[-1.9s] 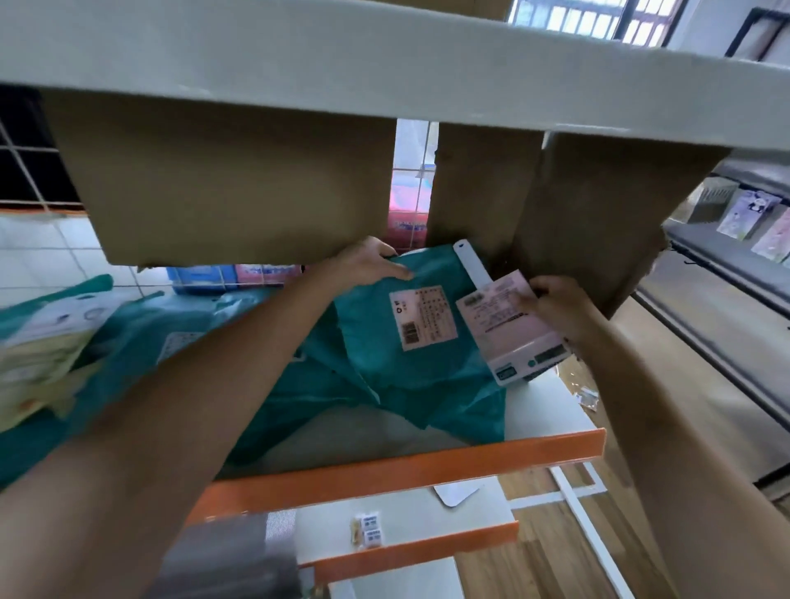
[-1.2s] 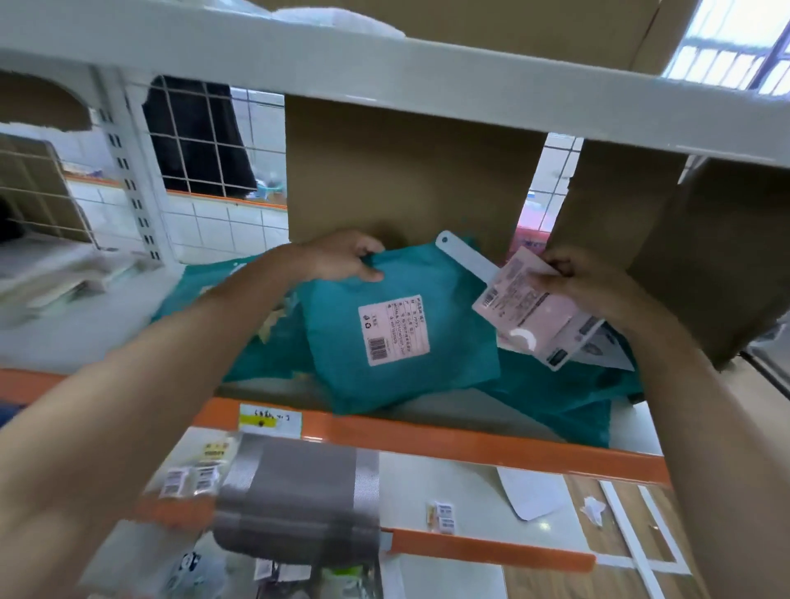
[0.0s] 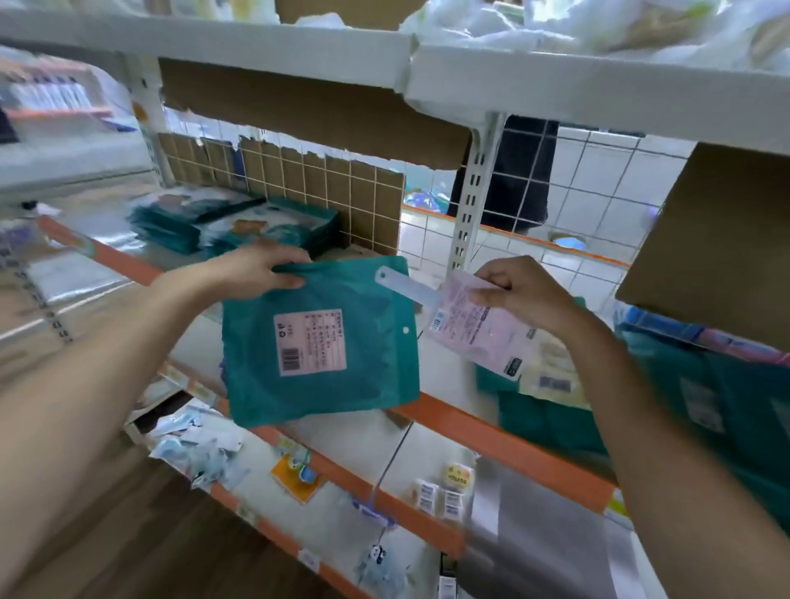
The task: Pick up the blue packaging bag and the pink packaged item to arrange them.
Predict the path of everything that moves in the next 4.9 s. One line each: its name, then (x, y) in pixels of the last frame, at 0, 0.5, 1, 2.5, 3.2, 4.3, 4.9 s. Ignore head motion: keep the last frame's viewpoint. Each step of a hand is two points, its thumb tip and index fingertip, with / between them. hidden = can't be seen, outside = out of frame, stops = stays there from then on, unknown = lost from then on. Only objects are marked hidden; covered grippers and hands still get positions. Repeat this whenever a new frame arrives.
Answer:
teal bag with orange-rimmed cartoon mirror: (321, 340) (303, 279) (300, 243) (249, 265) (159, 259) (176, 178) (171, 152)
pink packaged hand mirror: (479, 324) (427, 286) (444, 282) (392, 286) stops
left hand: (305, 274)/(315, 263) (286, 229)/(284, 234) (290, 198)/(294, 202) (240, 221)/(254, 221) (148, 211)/(154, 218) (150, 163)/(160, 137) (148, 157)/(152, 155)
right hand: (468, 296)/(470, 295) (417, 251)/(417, 253) (424, 241)/(421, 246) (335, 276)/(356, 246) (219, 254)/(257, 228) (197, 180)/(203, 175) (187, 149)/(193, 156)

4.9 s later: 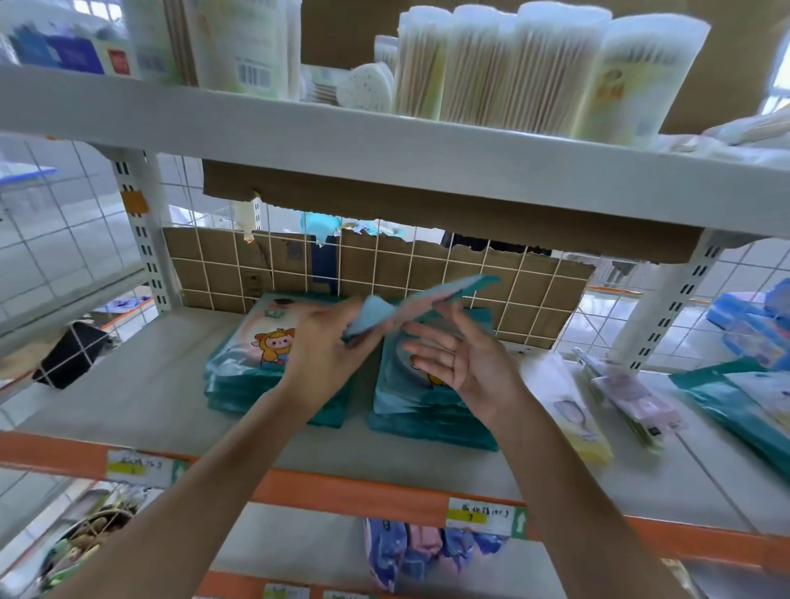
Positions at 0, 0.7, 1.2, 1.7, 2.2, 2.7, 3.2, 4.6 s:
teal bag with orange-rimmed cartoon mirror: (413, 305) (379, 326) (393, 381) (387, 359) (437, 349) stops
left hand: (389, 323)/(378, 315) (318, 283)/(307, 265) (382, 337)/(373, 312) (346, 341)/(349, 318) (400, 331)/(407, 322) (409, 347)/(405, 331) (411, 323)/(394, 296) (642, 416)/(629, 378)
right hand: (450, 299)/(424, 300) (429, 362)/(437, 330) (457, 381)/(452, 350) (472, 358)/(482, 337) (492, 383)/(496, 360) (485, 390)/(501, 364) (501, 379)/(509, 358) (676, 440)/(681, 397)

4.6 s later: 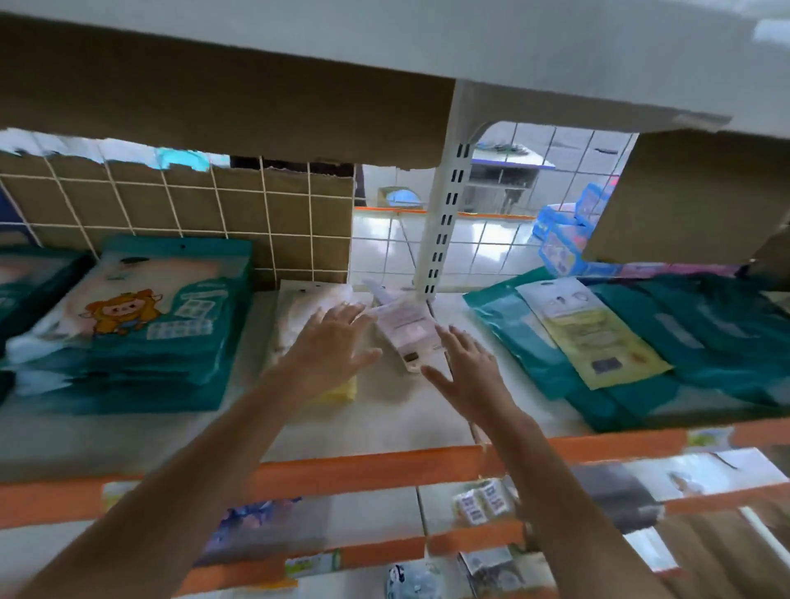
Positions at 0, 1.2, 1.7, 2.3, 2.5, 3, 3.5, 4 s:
pink packaged hand mirror: (407, 327) (405, 318) (422, 332) (415, 302) (412, 289) (415, 308) (408, 314) (403, 306)
left hand: (382, 344)/(380, 304) (434, 319)/(412, 283) (446, 333)/(453, 308) (339, 270)/(391, 277) (431, 310)/(405, 285) (390, 300)/(384, 291) (364, 368)/(349, 340) (359, 370)/(349, 344)
right hand: (420, 363)/(436, 316) (440, 376)/(466, 326) (446, 351)/(466, 299) (473, 330)/(479, 336) (461, 339)/(461, 342) (438, 379)/(436, 369) (418, 355)/(418, 354) (410, 343)/(415, 340)

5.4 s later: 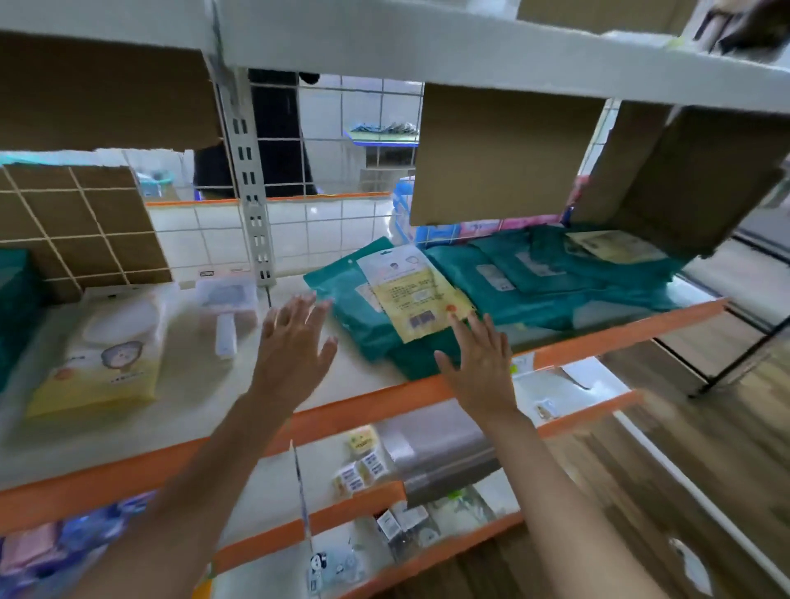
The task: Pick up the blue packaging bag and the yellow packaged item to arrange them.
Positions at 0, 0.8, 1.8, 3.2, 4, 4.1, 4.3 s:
teal bag with dark-rimmed cartoon mirror: (611, 272) (611, 272) (611, 272) (607, 270) (594, 262) (597, 261) (592, 275)
yellow and white flat package: (616, 246) (616, 246) (616, 246) (665, 241) (641, 243) (634, 243) (616, 248)
left hand: (330, 340)/(324, 302) (506, 298)/(492, 268) (548, 239)/(531, 220) (603, 252)/(570, 224) (556, 234)/(556, 230) (554, 235)/(559, 225) (556, 244)/(542, 237)
right hand: (437, 346)/(453, 311) (568, 305)/(570, 272) (582, 232)/(578, 211) (664, 219)/(661, 221) (641, 223)/(641, 223) (635, 223)/(634, 222) (615, 228)/(619, 226)

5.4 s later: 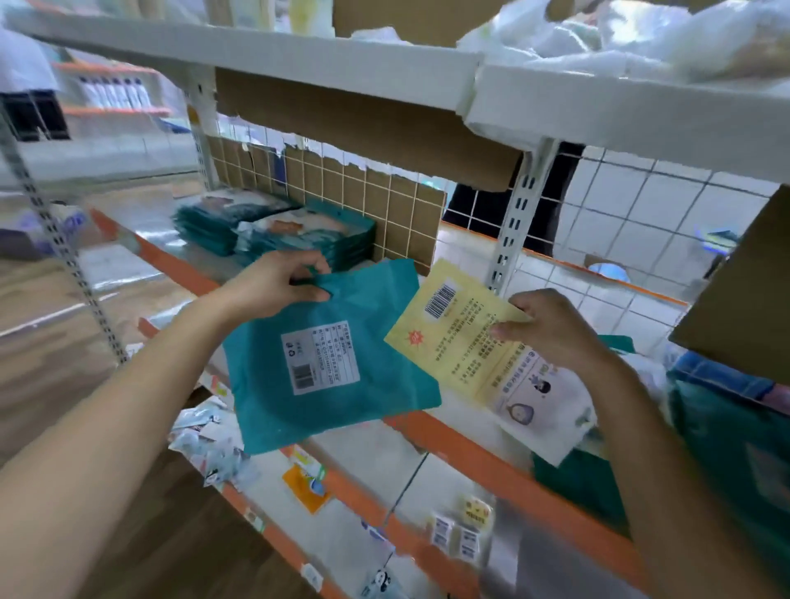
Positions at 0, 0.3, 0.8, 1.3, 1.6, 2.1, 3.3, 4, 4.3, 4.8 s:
teal bag with dark-rimmed cartoon mirror: (331, 356) (286, 293) (266, 244) (215, 205) (213, 198) (217, 201) (149, 176) (164, 125) (171, 112) (177, 151)
yellow and white flat package: (491, 358) (416, 287) (364, 256) (366, 283) (366, 299) (359, 303) (364, 308) stops
left hand: (331, 295)/(332, 277) (287, 245)/(287, 232) (281, 210)/(284, 204) (241, 177)/(239, 168) (235, 169)/(233, 161) (240, 173)/(239, 166) (191, 161)/(188, 158) (188, 165)/(190, 131) (181, 138)/(186, 133) (187, 153)/(191, 137)
right hand: (484, 332)/(496, 331) (412, 268)/(425, 270) (374, 243)/(375, 235) (367, 268)/(380, 274) (373, 278)/(373, 278) (360, 265)/(387, 244) (191, 185)/(211, 161) (219, 148)/(222, 134) (211, 122)/(230, 125) (206, 186)/(230, 187)

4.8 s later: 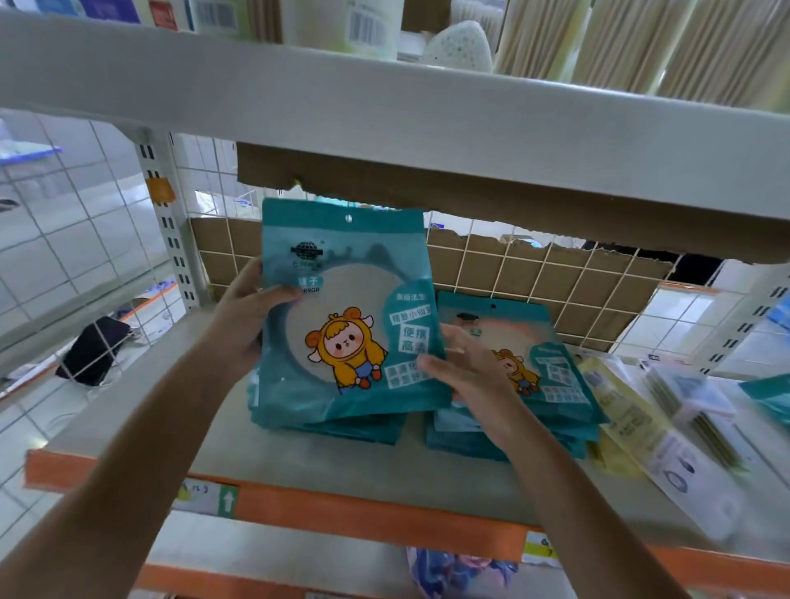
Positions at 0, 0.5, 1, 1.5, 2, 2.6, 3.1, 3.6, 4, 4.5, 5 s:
teal bag with dark-rimmed cartoon mirror: (349, 315) (343, 355) (340, 349) (340, 341) stops
left hand: (304, 296)/(303, 262) (297, 324)/(298, 294) (306, 306)/(308, 300) (306, 306)/(314, 298) (302, 311)/(309, 303) (312, 305)/(315, 301) (353, 317)/(348, 274) (485, 359)/(482, 308) (651, 434)/(640, 377) (677, 497)/(682, 432) (643, 482)/(687, 470)
right hand: (413, 360)/(415, 337) (405, 385)/(414, 362) (400, 375)/(408, 352) (393, 362)/(406, 345) (393, 371)/(405, 352) (397, 364)/(408, 351) (420, 371)/(439, 327) (546, 426)/(570, 378) (724, 501)/(732, 440) outside (750, 446)/(752, 400)

